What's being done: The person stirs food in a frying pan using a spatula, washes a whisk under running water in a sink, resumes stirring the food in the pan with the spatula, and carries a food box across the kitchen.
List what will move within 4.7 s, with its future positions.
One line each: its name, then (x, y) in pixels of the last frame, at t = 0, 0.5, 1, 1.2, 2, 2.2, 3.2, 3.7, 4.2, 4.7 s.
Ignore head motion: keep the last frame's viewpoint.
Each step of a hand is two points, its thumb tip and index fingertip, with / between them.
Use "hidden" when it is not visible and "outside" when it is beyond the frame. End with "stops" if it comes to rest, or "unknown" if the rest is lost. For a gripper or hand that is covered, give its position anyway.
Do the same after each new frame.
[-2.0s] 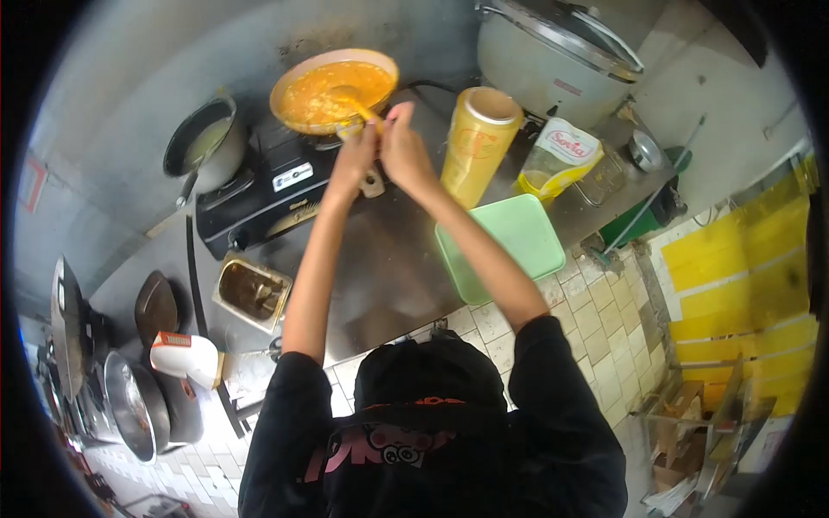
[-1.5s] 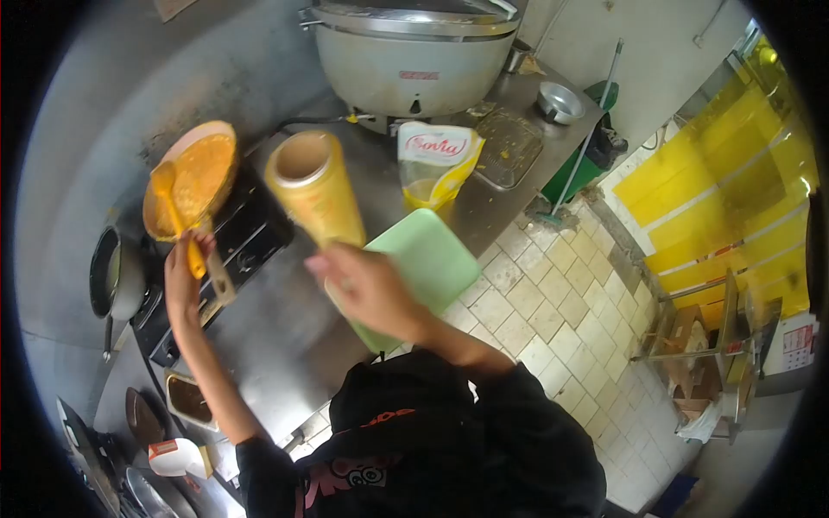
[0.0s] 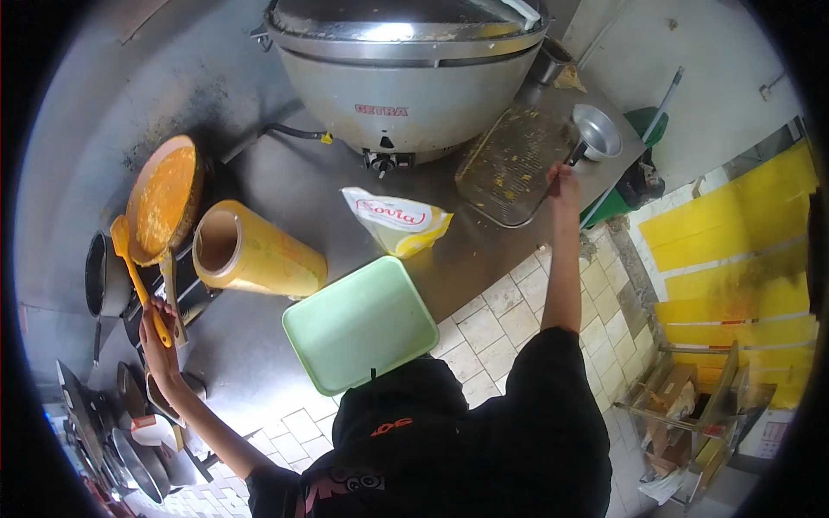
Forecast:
orange spatula: (140, 286) (132, 326) (122, 375) (148, 398) (322, 358) (341, 377) hidden hidden hidden hidden
wire mesh rack: (516, 166) (471, 327) (352, 338) (352, 336) (357, 324) (357, 324) hidden hidden hidden hidden
yellow plastic curtain strip: hidden hidden hidden hidden hidden hidden (739, 235) (746, 222) (725, 191) hidden
yellow plastic curtain strip: hidden hidden hidden hidden hidden hidden (752, 278) (768, 267) (751, 268) hidden
left hand: (144, 307)/(156, 303) (137, 338)/(151, 338) (129, 392)/(142, 395) (157, 432)/(170, 434) (305, 374)/(282, 368) (379, 376)/(351, 369) (683, 262)/(684, 265) (745, 249)/(747, 244) (738, 175)/(734, 169) (762, 178)/(763, 176)
right hand: (564, 165)/(559, 165) (549, 405)/(553, 381) (360, 407)/(347, 396) (360, 398)/(349, 385) (507, 427)/(513, 419) (534, 424)/(538, 419) (664, 355)/(657, 357) (741, 256)/(742, 254) (757, 294)/(761, 297) (749, 251)/(751, 250)

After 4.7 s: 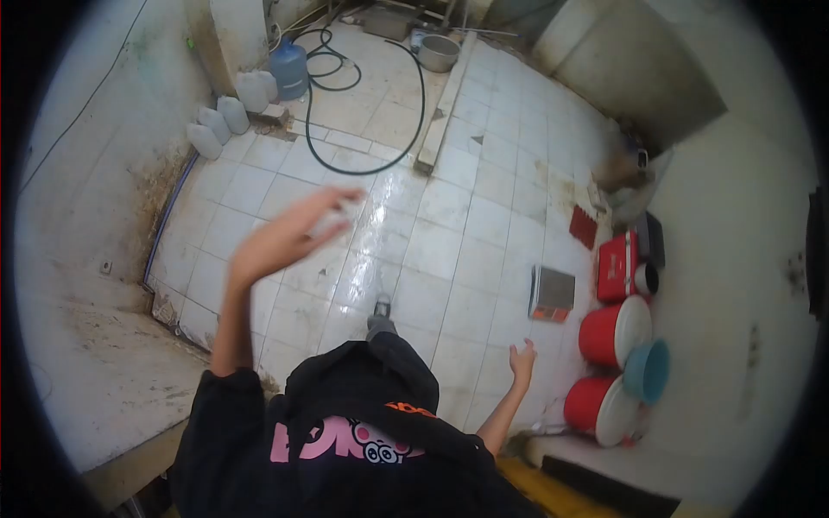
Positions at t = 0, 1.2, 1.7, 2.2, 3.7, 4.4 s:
left hand: (348, 229)/(361, 195) outside outside outside outside outside
right hand: (523, 344)/(535, 335) outside outside outside outside outside

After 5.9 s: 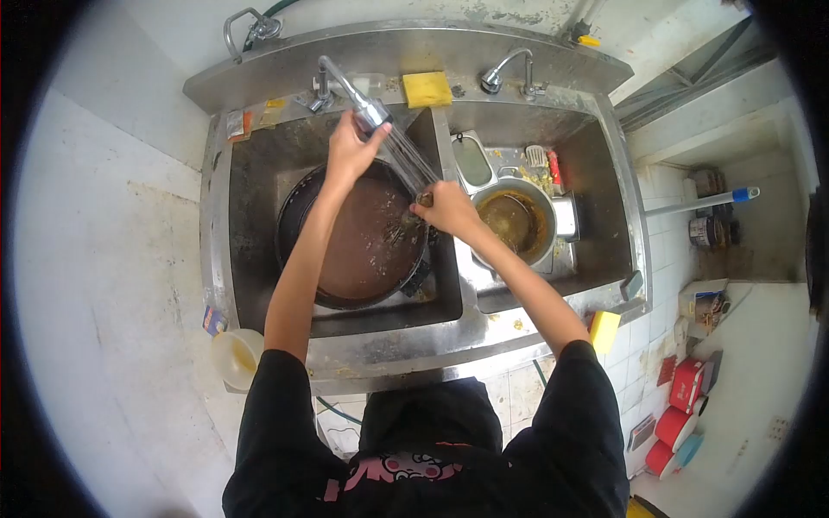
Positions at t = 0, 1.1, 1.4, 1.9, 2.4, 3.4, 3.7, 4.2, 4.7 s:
metal whisk: (414, 214) (370, 215) (381, 211) (404, 204) (399, 226) (373, 201) (414, 197) (425, 205) (371, 214)
chrome spray faucet: (350, 91) (338, 107) stops
left hand: (389, 127)/(369, 117) (374, 230)/(361, 222) (388, 221)/(378, 218) (406, 206)/(396, 210) (410, 221)/(405, 231) (389, 215)/(391, 212) (396, 204)/(404, 208) (371, 186)/(391, 181) (352, 181)/(374, 197)
right hand: (417, 208)/(430, 203) (389, 191)/(393, 201) (410, 176)/(409, 189) (430, 170)/(428, 180) (414, 165)/(414, 175) (394, 165)/(394, 177) (451, 153)/(447, 166) (473, 198)/(462, 207) (384, 234)/(385, 221)

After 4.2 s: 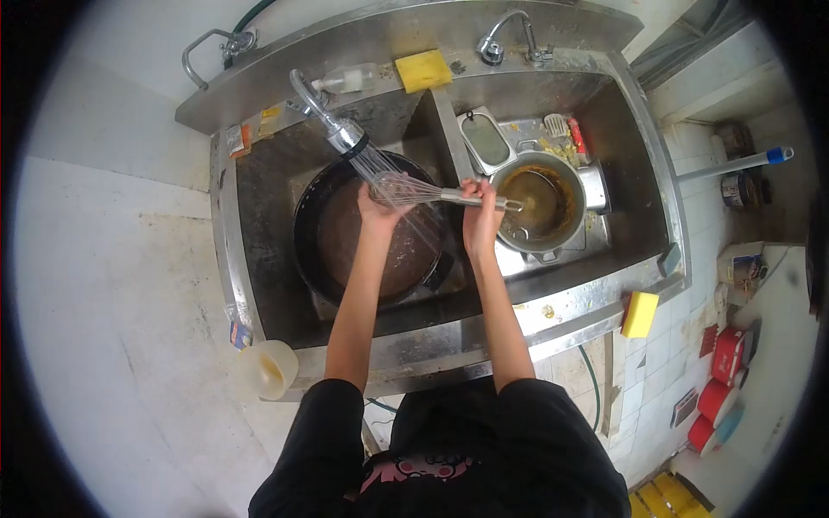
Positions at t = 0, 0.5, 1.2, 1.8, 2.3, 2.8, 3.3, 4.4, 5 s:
metal whisk: (438, 194) (381, 211) (417, 231) (506, 216) (510, 222) (511, 219) (491, 222) (409, 208) (353, 184)
left hand: (376, 182)/(396, 174) (354, 181)/(380, 193) (387, 178)/(402, 170) (394, 189)/(406, 178) (396, 193)/(407, 180) (392, 196)/(402, 182) (391, 196)/(403, 183) (363, 179)/(374, 175) (345, 178)/(348, 173)
right hand: (483, 184)/(473, 194) (392, 233)/(394, 218) (417, 257)/(426, 262) (523, 237)/(532, 218) (528, 244)/(535, 224) (524, 247)/(533, 222) (503, 247)/(512, 230) (426, 207)/(416, 236) (384, 187)/(371, 205)

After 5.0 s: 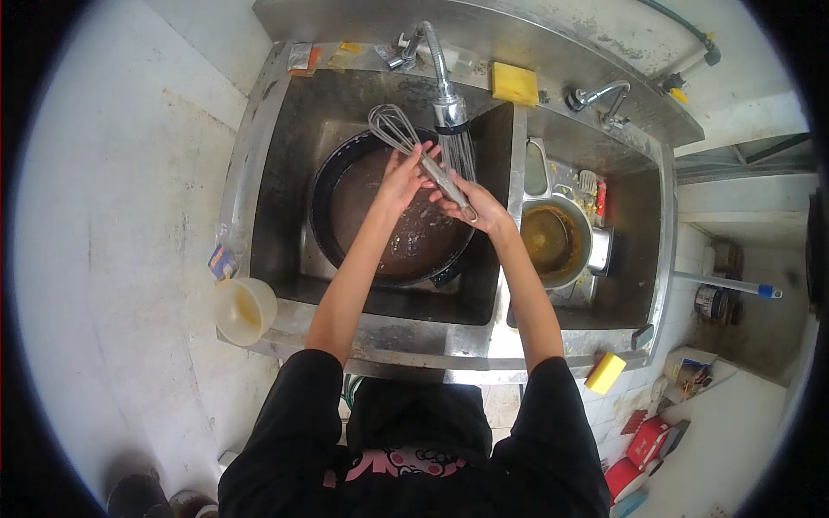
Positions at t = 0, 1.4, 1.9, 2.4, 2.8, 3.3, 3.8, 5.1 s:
metal whisk: (422, 158) (444, 174) (444, 184) (465, 199) (450, 198) (447, 179) (463, 199) (458, 193)
left hand: (417, 148)/(418, 145) (449, 178)/(452, 173) (442, 158)/(446, 175) (474, 171)/(473, 181) (452, 154)/(458, 165) (450, 157)/(453, 163) (458, 137)/(468, 148) (456, 129)/(458, 135)
right hand: (455, 175)/(432, 186) (481, 214)/(476, 214) (463, 222)/(446, 226) (462, 225)/(457, 228) (462, 212)/(443, 212) (434, 183)/(435, 182) (460, 211)/(464, 221) (450, 203)/(454, 216)

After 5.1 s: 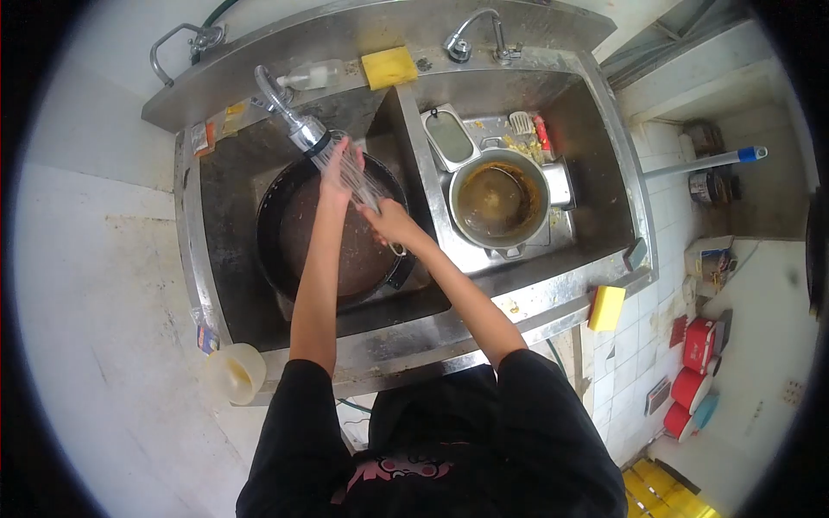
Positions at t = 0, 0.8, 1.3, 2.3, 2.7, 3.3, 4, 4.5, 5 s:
metal whisk: (365, 197) (358, 198) (360, 185) (337, 181) (357, 176) (375, 223) (601, 354) (523, 484) (486, 511)
left hand: (338, 141)/(345, 143) (345, 168)/(360, 174) (344, 167)/(364, 170) (282, 144)/(286, 140) (274, 112)/(253, 103) (270, 116)/(258, 100) (289, 229)/(287, 230) (512, 303)/(501, 290) (633, 389)/(631, 383)
right hand: (359, 211)/(372, 220) (363, 184)/(355, 213) (365, 191)/(371, 196) (323, 180)/(325, 186) (349, 181)/(349, 184) (362, 235)/(367, 232) (586, 379)/(598, 372) (522, 475)/(513, 476) (488, 508)/(480, 511)

